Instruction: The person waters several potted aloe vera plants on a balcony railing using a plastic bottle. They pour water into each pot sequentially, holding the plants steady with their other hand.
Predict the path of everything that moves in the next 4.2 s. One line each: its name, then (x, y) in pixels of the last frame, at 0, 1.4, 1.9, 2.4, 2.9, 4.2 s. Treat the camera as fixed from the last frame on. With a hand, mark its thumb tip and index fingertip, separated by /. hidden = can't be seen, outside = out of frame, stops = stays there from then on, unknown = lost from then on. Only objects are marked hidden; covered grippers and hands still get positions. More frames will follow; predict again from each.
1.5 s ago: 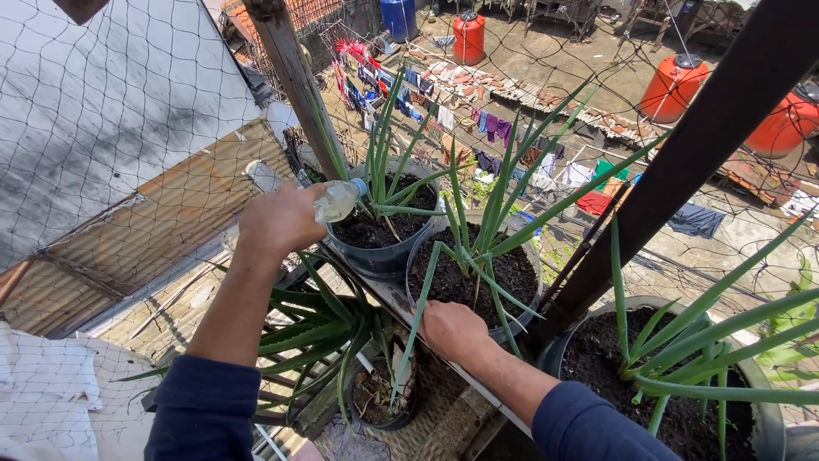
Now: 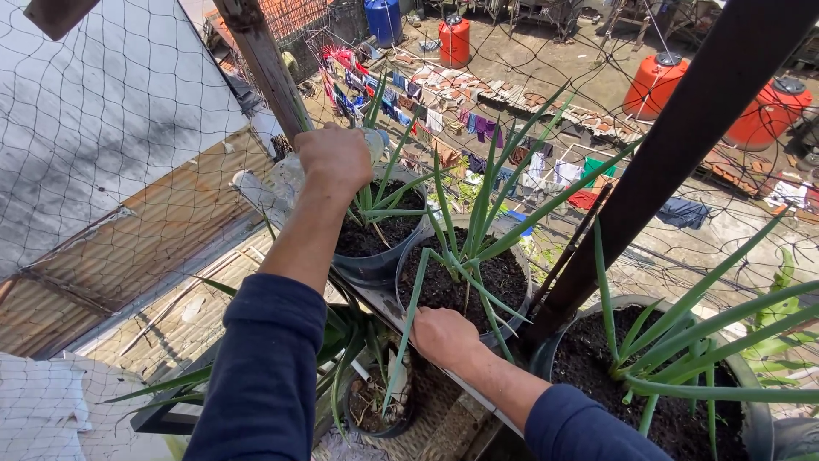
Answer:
left hand: (357, 156)/(354, 144) (349, 161)/(346, 154) (350, 164)/(339, 169) (349, 159)/(339, 169) (348, 152)/(342, 156) (357, 176)/(354, 142)

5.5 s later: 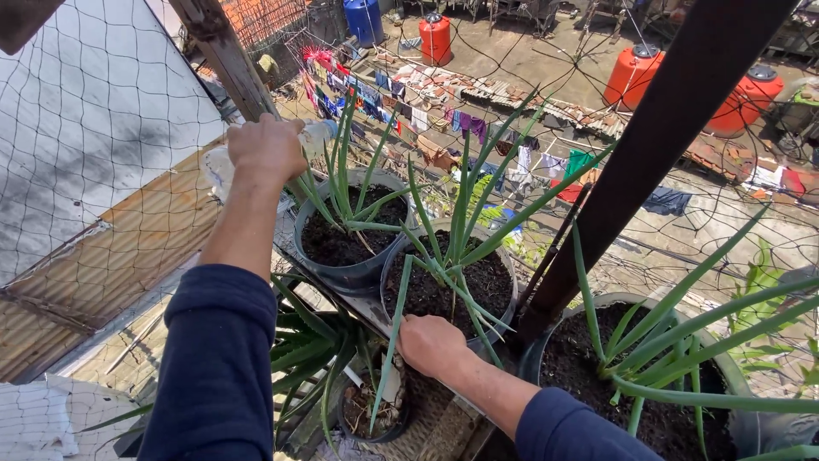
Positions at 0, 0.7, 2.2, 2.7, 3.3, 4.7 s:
clear plastic bottle: (265, 154) (266, 155) (231, 189) (252, 186) (285, 171) (246, 190)
left hand: (292, 153)/(304, 131) (297, 156)/(299, 125) (261, 188)/(269, 171) (278, 185)/(291, 155) (308, 169)/(331, 149) (271, 183)/(263, 180)
right hand: (399, 336)/(405, 330) (394, 330)/(405, 338) (400, 337)/(406, 329) (380, 317)/(374, 284) (359, 317)/(362, 307) (359, 310)/(365, 309)

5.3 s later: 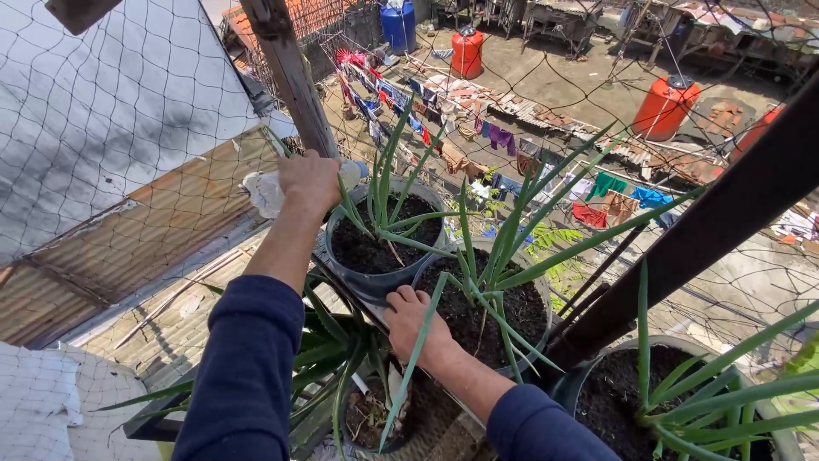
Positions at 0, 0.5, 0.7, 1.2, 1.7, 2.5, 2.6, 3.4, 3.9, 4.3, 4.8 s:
clear plastic bottle: (301, 184) (294, 192) (301, 194) (285, 196) (311, 190) (312, 189) (309, 190) (269, 201) (293, 190) (279, 202) (273, 234)
left hand: (341, 175)/(338, 169) (326, 191)/(331, 185) (331, 195)/(327, 200) (310, 196)/(320, 190) (342, 183)/(367, 168) (342, 192)/(341, 192) (342, 194)/(339, 196) (292, 197)/(308, 181) (320, 185)/(319, 177) (317, 181)/(306, 189) (310, 223)/(309, 212)

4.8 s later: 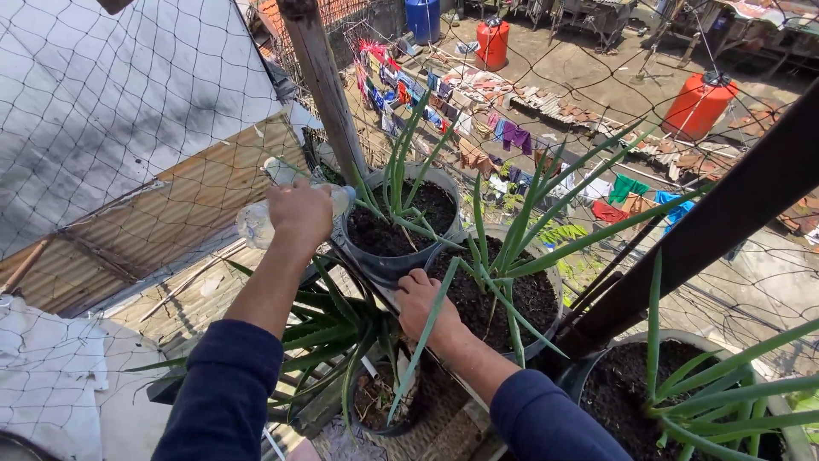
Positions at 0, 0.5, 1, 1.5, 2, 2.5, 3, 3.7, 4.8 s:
clear plastic bottle: (292, 214) (315, 230) (328, 242) (374, 291) (428, 274) (455, 200) (441, 163) (449, 157) (460, 161)
left hand: (328, 204)/(327, 194) (343, 226)/(353, 212) (358, 256)/(360, 217) (397, 253)/(377, 253) (402, 241)/(423, 252) (421, 228)/(425, 208) (413, 289)/(407, 257) (396, 298)/(390, 256) (401, 305)/(397, 259)
right hand: (405, 297)/(412, 306) (405, 300)/(411, 307) (403, 307)/(400, 306) (395, 308)/(393, 295) (411, 290)/(442, 250) (435, 216)/(464, 167) (410, 167)/(439, 131) (423, 155)/(451, 128) (443, 158)/(466, 135)

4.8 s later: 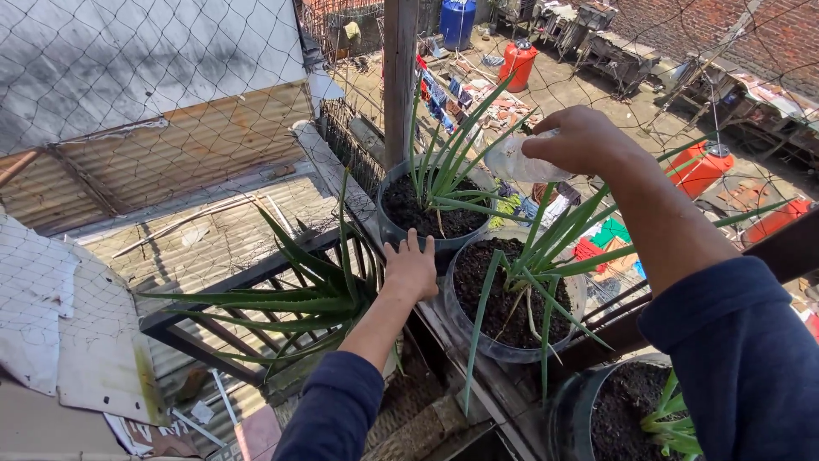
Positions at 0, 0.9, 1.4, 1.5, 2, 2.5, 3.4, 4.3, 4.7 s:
clear plastic bottle: (527, 158) (510, 150) (505, 146) (503, 146) (518, 149) (503, 147) (519, 153) (490, 138) (478, 130)
right hand: (515, 150)/(536, 134) (502, 140)/(518, 128) (499, 135)/(514, 124) (497, 132)/(511, 122) (510, 140)/(526, 127) (497, 137)/(510, 124) (512, 141)/(523, 125) (489, 129)/(499, 111) (483, 118)/(484, 104)

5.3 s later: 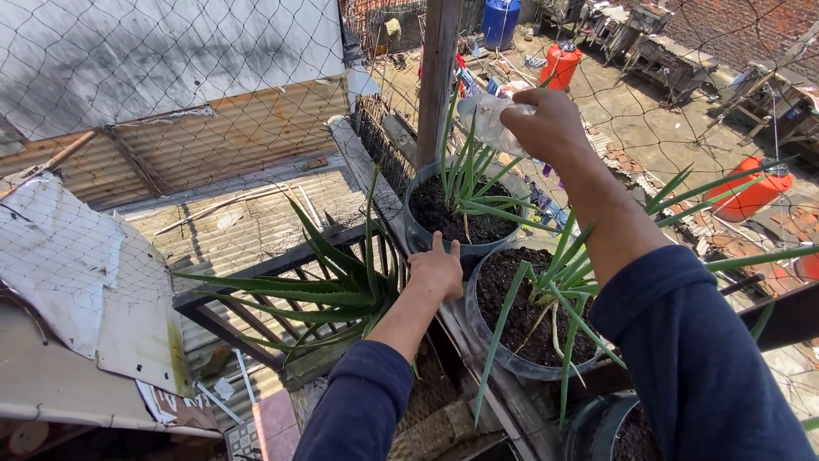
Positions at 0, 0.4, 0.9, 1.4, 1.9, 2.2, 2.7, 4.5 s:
clear plastic bottle: (500, 124) (498, 129) (534, 128) (573, 140) (594, 148) (580, 143) (572, 144) (550, 136)
right hand: (501, 115)/(512, 99) (495, 117)/(504, 105) (535, 117)/(544, 99) (581, 127)/(582, 106) (598, 138)/(603, 117) (584, 132)/(589, 112) (577, 132)/(581, 114) (553, 125)/(557, 111)

